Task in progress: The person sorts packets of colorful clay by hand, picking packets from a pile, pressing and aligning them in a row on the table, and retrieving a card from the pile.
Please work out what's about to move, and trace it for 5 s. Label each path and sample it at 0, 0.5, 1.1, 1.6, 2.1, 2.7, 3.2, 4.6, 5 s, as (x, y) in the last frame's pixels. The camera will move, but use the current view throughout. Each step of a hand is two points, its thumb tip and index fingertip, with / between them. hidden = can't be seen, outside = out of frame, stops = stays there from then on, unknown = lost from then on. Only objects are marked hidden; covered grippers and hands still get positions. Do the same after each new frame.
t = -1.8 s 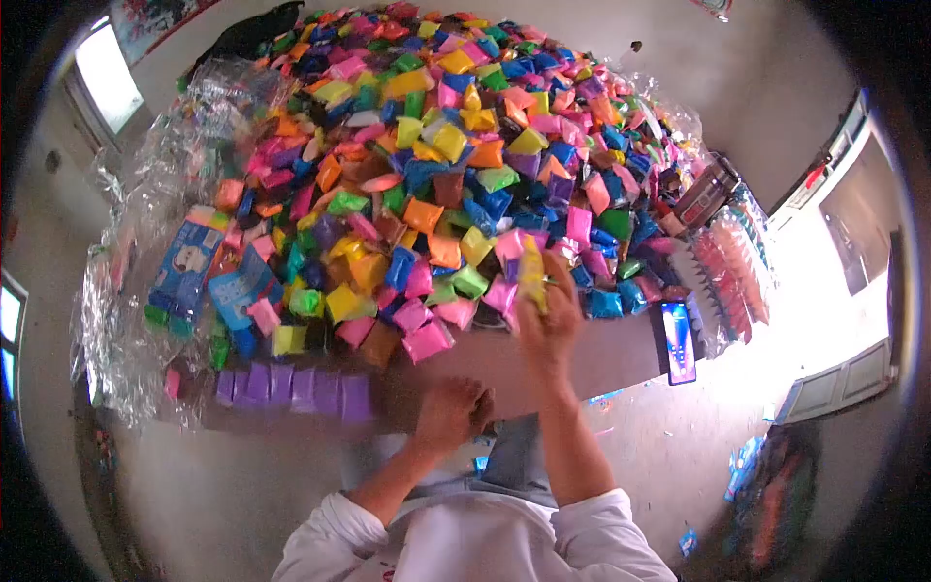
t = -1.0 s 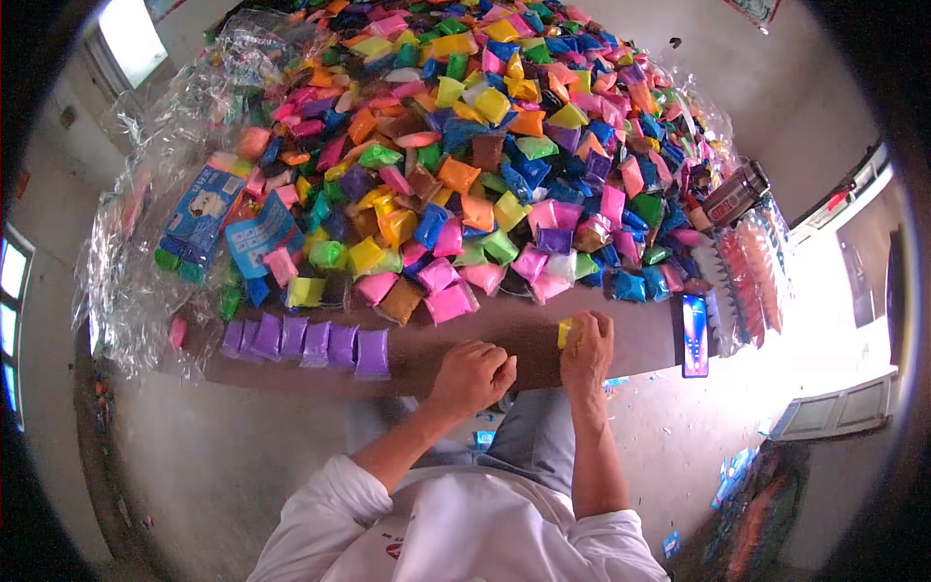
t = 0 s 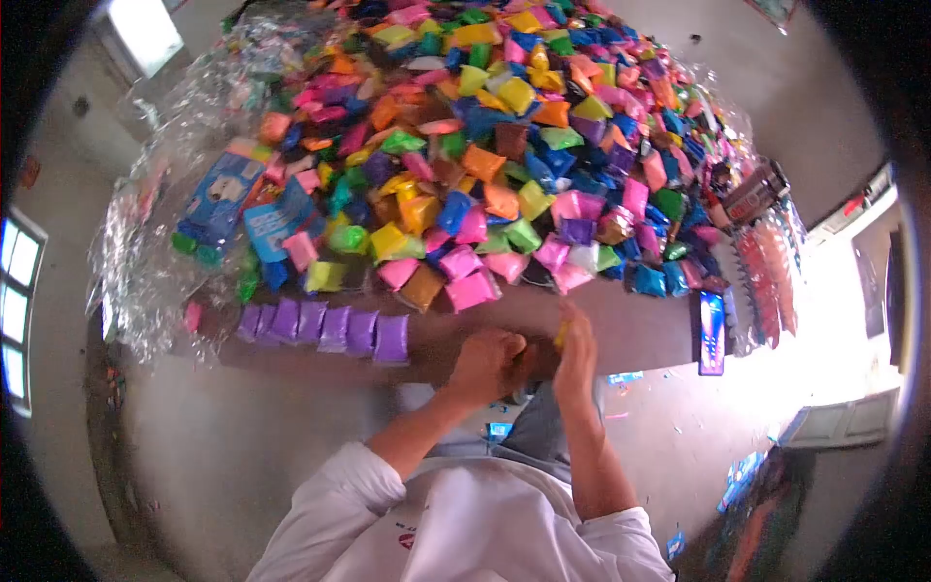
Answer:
yellow clay packet: (560, 336) (541, 328) (518, 319) (557, 316) (591, 313) (593, 306) (590, 306) (548, 229) (379, 153)
left hand: (527, 355)/(512, 356) (516, 336)/(508, 342) (506, 327)/(508, 312) (493, 321)/(503, 312) (512, 337)/(517, 327) (512, 343)/(517, 336) (525, 356)/(526, 344) (523, 360)/(517, 359) (522, 356)/(518, 352)
right hand: (574, 325)/(566, 311) (506, 376)/(512, 336) (520, 340)/(517, 308) (507, 354)/(502, 314) (599, 312)/(596, 303) (593, 311)/(595, 304) (598, 309)/(596, 300) (546, 242)/(550, 232) (404, 176)/(410, 147)

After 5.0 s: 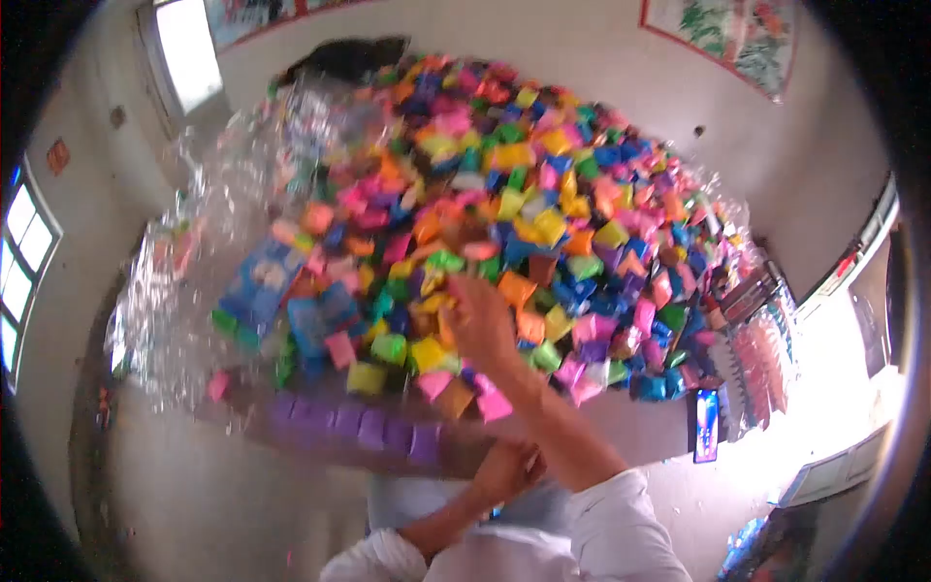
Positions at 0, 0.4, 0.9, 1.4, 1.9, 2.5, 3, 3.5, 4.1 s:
right hand: (455, 305)/(461, 279) (578, 405)/(579, 396) (594, 428)/(599, 419) (684, 303)/(688, 294) (638, 250)/(642, 248) (661, 221)/(653, 220) (580, 420)/(591, 406) outside/(596, 581) outside

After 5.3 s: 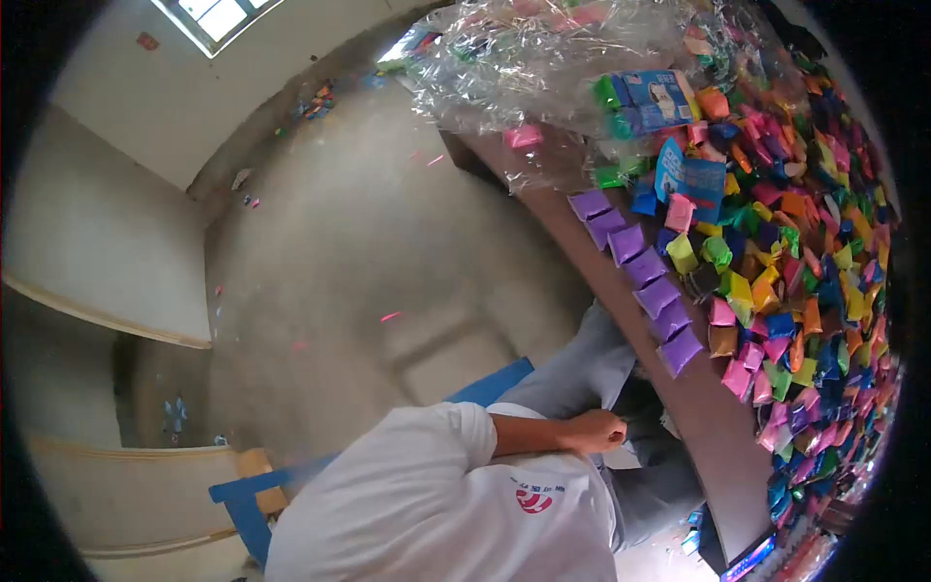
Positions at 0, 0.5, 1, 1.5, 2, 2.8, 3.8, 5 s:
left hand: (618, 441)/(613, 440) (620, 443)/(614, 440) (622, 442)/(617, 440) (627, 449)/(619, 446) (624, 445)/(615, 442) (731, 423)/(725, 424) (722, 435)/(723, 428) (725, 433)/(736, 432)
right hand: (605, 498)/(600, 499) (610, 505)/(604, 508) (603, 526)/(595, 527) (574, 564)/(565, 563) (741, 511)/(755, 508) (809, 477)/(812, 471) (863, 360)/(868, 377) (830, 252)/(843, 252)

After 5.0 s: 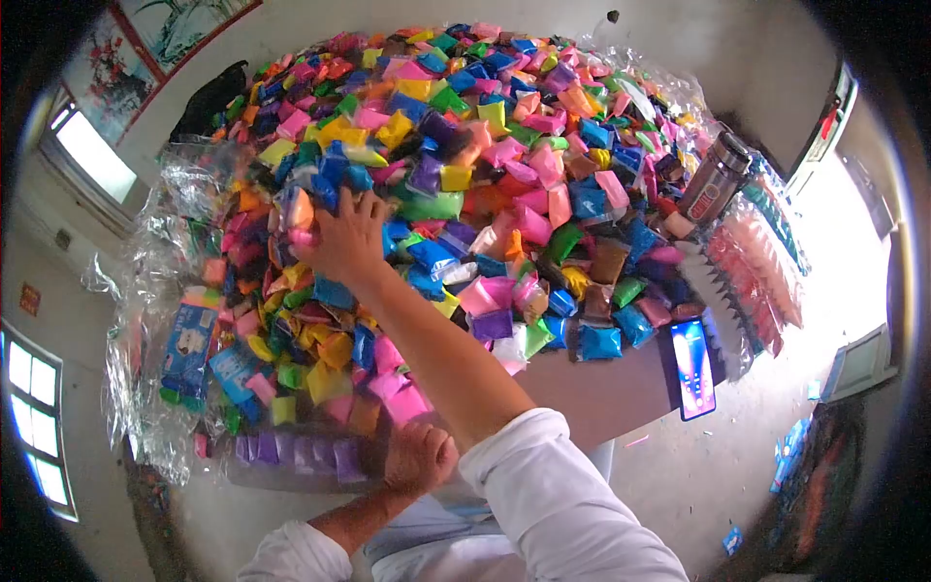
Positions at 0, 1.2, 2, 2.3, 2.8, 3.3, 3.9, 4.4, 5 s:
dark purple clay packet: hidden (474, 192) (474, 192) (477, 185) (504, 204) (427, 133) stops
right hand: (303, 245)/(321, 209) (516, 209)/(515, 206) (480, 200)/(492, 181) (489, 181)/(485, 179) (516, 193)/(513, 198) (425, 171)/(433, 140) (343, 212)/(342, 183) (395, 233)/(398, 223) (467, 201)/(473, 200)

